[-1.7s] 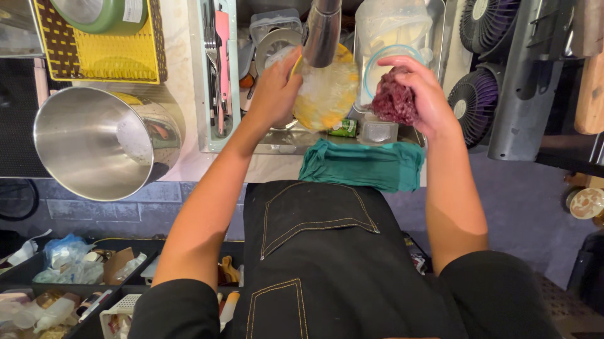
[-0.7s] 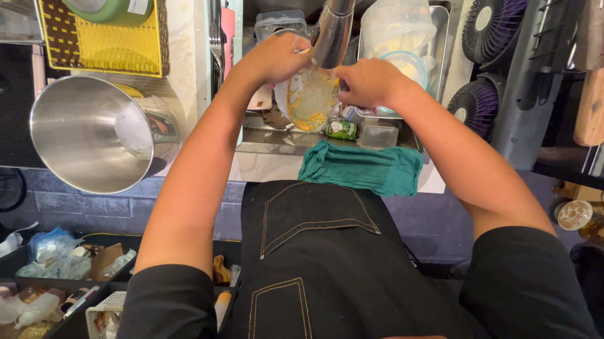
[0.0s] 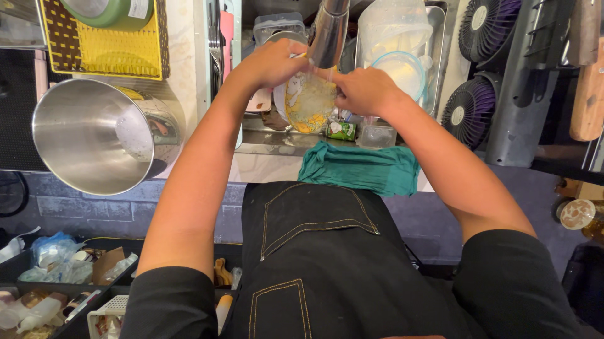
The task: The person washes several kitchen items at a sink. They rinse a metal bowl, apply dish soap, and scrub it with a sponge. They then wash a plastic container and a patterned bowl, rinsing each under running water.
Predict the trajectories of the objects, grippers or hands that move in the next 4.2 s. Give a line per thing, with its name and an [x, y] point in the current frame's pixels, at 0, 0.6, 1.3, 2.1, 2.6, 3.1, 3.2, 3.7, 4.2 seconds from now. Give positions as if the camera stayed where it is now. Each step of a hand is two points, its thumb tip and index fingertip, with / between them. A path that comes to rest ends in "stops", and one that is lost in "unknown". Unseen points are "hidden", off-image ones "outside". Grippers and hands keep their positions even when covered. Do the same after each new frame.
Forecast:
yellow patterned bowl: [311, 97] [311, 90] [310, 95] [300, 79] [301, 111] [301, 126] [302, 126] [310, 123] [318, 120]
maroon mesh scrubber: [341, 94] [352, 99] [364, 81] [366, 85] [177, 125] [216, 148] [200, 135] [180, 125] [190, 103]
left hand: [309, 62]/[308, 50] [296, 66]/[307, 50] [288, 90]/[295, 60] [284, 98]/[304, 70] [294, 132]/[287, 105] [294, 142]/[282, 112] [296, 143]/[283, 113] [305, 140]/[292, 106] [298, 124]/[300, 100]
right hand: [341, 101]/[313, 70] [352, 103]/[335, 83] [356, 60]/[340, 53] [375, 83]/[382, 62] [181, 133]/[173, 91] [215, 150]/[214, 151] [196, 135]/[196, 133] [183, 127]/[176, 104] [199, 129]/[197, 125]

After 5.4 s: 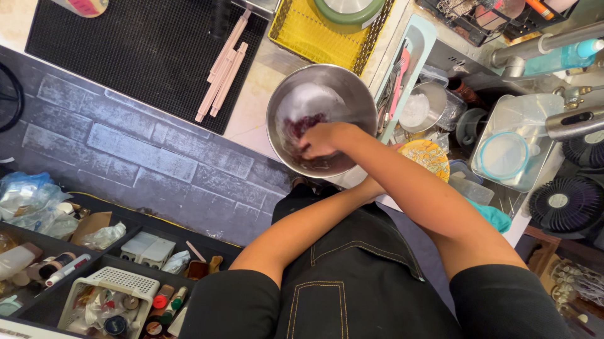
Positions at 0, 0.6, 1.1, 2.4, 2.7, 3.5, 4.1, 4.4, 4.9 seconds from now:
yellow patterned bowl: [423, 163] [421, 163] [409, 169] [443, 149] [446, 148] [447, 140] [462, 140] [467, 147] [448, 152]
maroon mesh scrubber: [304, 132] [305, 148] [383, 139] [438, 130] [419, 147] [428, 156] [448, 147] [447, 153] [436, 156]
left hand: [414, 183]/[408, 142] [406, 172]/[402, 145] [397, 161]/[401, 153] [435, 134]/[436, 120] [436, 135]/[436, 123] [440, 126]/[436, 115] [450, 129]/[450, 115] [454, 134]/[458, 118] [437, 135]/[436, 124]
right hand: [306, 155]/[302, 145] [299, 155]/[306, 148] [391, 134]/[378, 121] [424, 149]/[425, 145] [417, 167]/[420, 169] [430, 158]/[430, 156] [445, 162]/[449, 151] [444, 150]/[447, 144] [439, 166]/[437, 166]

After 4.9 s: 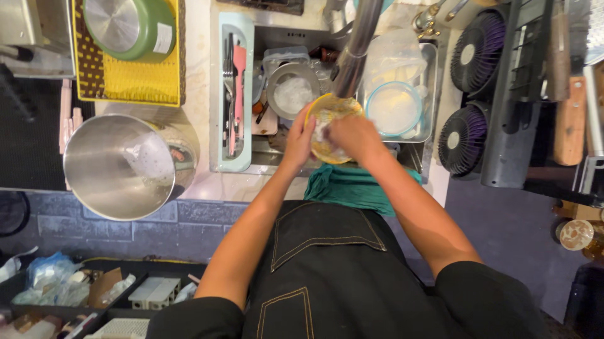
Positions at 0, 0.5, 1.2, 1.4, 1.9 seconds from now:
yellow patterned bowl: [335, 127] [342, 133] [343, 130] [352, 130] [337, 127]
maroon mesh scrubber: [330, 134] [338, 127] [334, 136] [333, 125] [327, 156]
left hand: [310, 117]/[313, 103] [325, 122]/[328, 105] [320, 119]/[324, 102] [325, 121]/[326, 104] [318, 117]/[320, 100]
right hand: [335, 143]/[337, 142] [348, 124]/[350, 121] [334, 149]/[335, 134] [330, 134]/[334, 128] [328, 147]/[332, 158]

